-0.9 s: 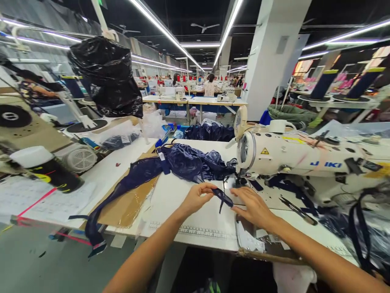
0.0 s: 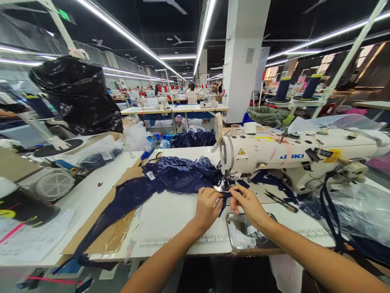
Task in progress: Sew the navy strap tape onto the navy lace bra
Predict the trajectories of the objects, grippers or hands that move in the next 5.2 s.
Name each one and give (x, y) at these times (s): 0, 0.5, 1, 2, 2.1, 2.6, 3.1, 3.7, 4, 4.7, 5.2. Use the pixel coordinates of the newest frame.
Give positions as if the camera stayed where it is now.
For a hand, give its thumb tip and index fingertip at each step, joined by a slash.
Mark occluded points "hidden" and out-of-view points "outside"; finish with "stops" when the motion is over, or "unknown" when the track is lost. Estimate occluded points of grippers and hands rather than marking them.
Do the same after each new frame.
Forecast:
navy lace bra with sheer panel: (154, 182) (146, 192) (133, 196) (176, 182) (177, 182) (171, 185) (163, 187) (154, 190) (159, 186) (168, 183) (168, 183)
navy strap tape: (224, 196) (222, 207) (229, 228) hidden hidden (231, 195) (229, 193) (230, 196) (229, 193) (232, 192) (231, 190)
left hand: (220, 199)/(222, 200) (213, 217)/(217, 209) (223, 229)/(222, 231) (231, 193)/(234, 199) (227, 194)/(232, 198) (229, 202)/(234, 197) (225, 202)/(230, 201) (228, 208)/(229, 205) (228, 204)/(231, 202) stops
right hand: (231, 189)/(230, 193) (223, 195)/(225, 202) (202, 182)/(203, 178) (287, 193)/(284, 196) (288, 190)/(284, 192) (277, 185)/(273, 186) (239, 188)/(237, 187) (233, 191)/(228, 192) (234, 189)/(231, 192) (233, 186)/(235, 190) (233, 189)/(232, 192)

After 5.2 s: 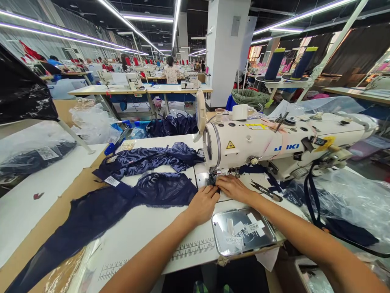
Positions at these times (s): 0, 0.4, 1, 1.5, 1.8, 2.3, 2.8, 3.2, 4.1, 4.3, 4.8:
navy strap tape: (216, 187) (216, 186) (218, 185) (217, 183) (217, 182) (216, 179) stops
left hand: (212, 202)/(216, 201) (211, 199)/(215, 196) (211, 196)/(215, 193) (211, 193)/(215, 189) (212, 190)/(215, 189) (208, 191)/(216, 188) (209, 189)/(214, 186) (206, 192)/(214, 187) (200, 188)/(212, 185) (199, 185)/(211, 182) (203, 182)/(205, 181)
right hand: (219, 186)/(217, 189) (222, 185)/(215, 186) (223, 182)/(215, 182) (223, 182)/(214, 179) (222, 181)/(213, 178) (221, 181)/(214, 179) (220, 184)/(214, 184) (220, 186)/(214, 186) (218, 186)/(213, 183) (219, 185)/(213, 181) (216, 173)/(212, 174)

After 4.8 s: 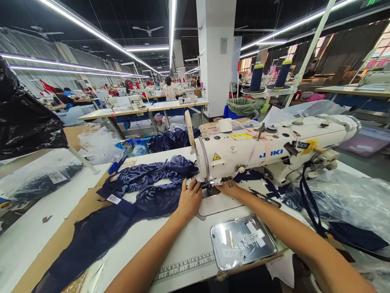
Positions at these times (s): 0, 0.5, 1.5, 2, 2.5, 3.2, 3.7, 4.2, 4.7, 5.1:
navy lace bra with sheer panel: (132, 212) (133, 211) (134, 211) (132, 209) (108, 222) (100, 235) (98, 237) (96, 238) (99, 241) (86, 254)
navy strap tape: (210, 190) (210, 190) (208, 192) (202, 191) (195, 189) (195, 189) (195, 189) (187, 201) (200, 202) (191, 232)
black thread snips: (266, 199) (266, 199) (266, 199) (262, 197) (258, 195) (199, 199) (192, 204) (197, 201) (235, 196) (245, 199)
left hand: (201, 193)/(204, 192) (201, 191)/(206, 188) (202, 188)/(206, 185) (193, 181)/(194, 177) (178, 205)/(179, 207) (182, 213)/(185, 217) (181, 220)/(188, 221) (181, 223)/(187, 224) (185, 229)/(192, 227) (177, 270)/(185, 245)
right hand: (214, 183)/(210, 184) (215, 189)/(214, 188) (216, 190)/(214, 190) (240, 191)/(239, 191) (268, 196)/(266, 199) (205, 203)/(206, 201) (198, 207)/(201, 205) (201, 203)/(203, 202) (235, 199)/(237, 199) (198, 220)/(195, 208)

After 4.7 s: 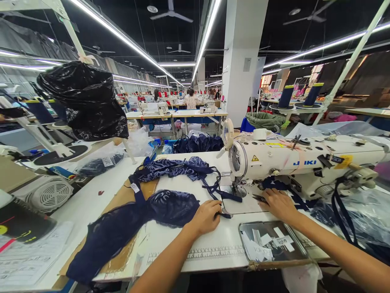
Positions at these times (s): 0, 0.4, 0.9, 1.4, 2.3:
navy patterned lace bra: (172, 168) (172, 168) (168, 171) (164, 175) hidden
navy strap tape: (230, 196) (223, 219) (221, 222) stops
black thread snips: (260, 199) (271, 203) stops
left hand: (216, 217)/(222, 216) (216, 244)/(222, 226) (134, 254)/(142, 238) (135, 246)/(139, 233) (135, 240)/(138, 233)
right hand: (261, 201)/(263, 201) (229, 210)/(225, 200) (190, 185)/(189, 168) (189, 181)/(188, 177) unknown

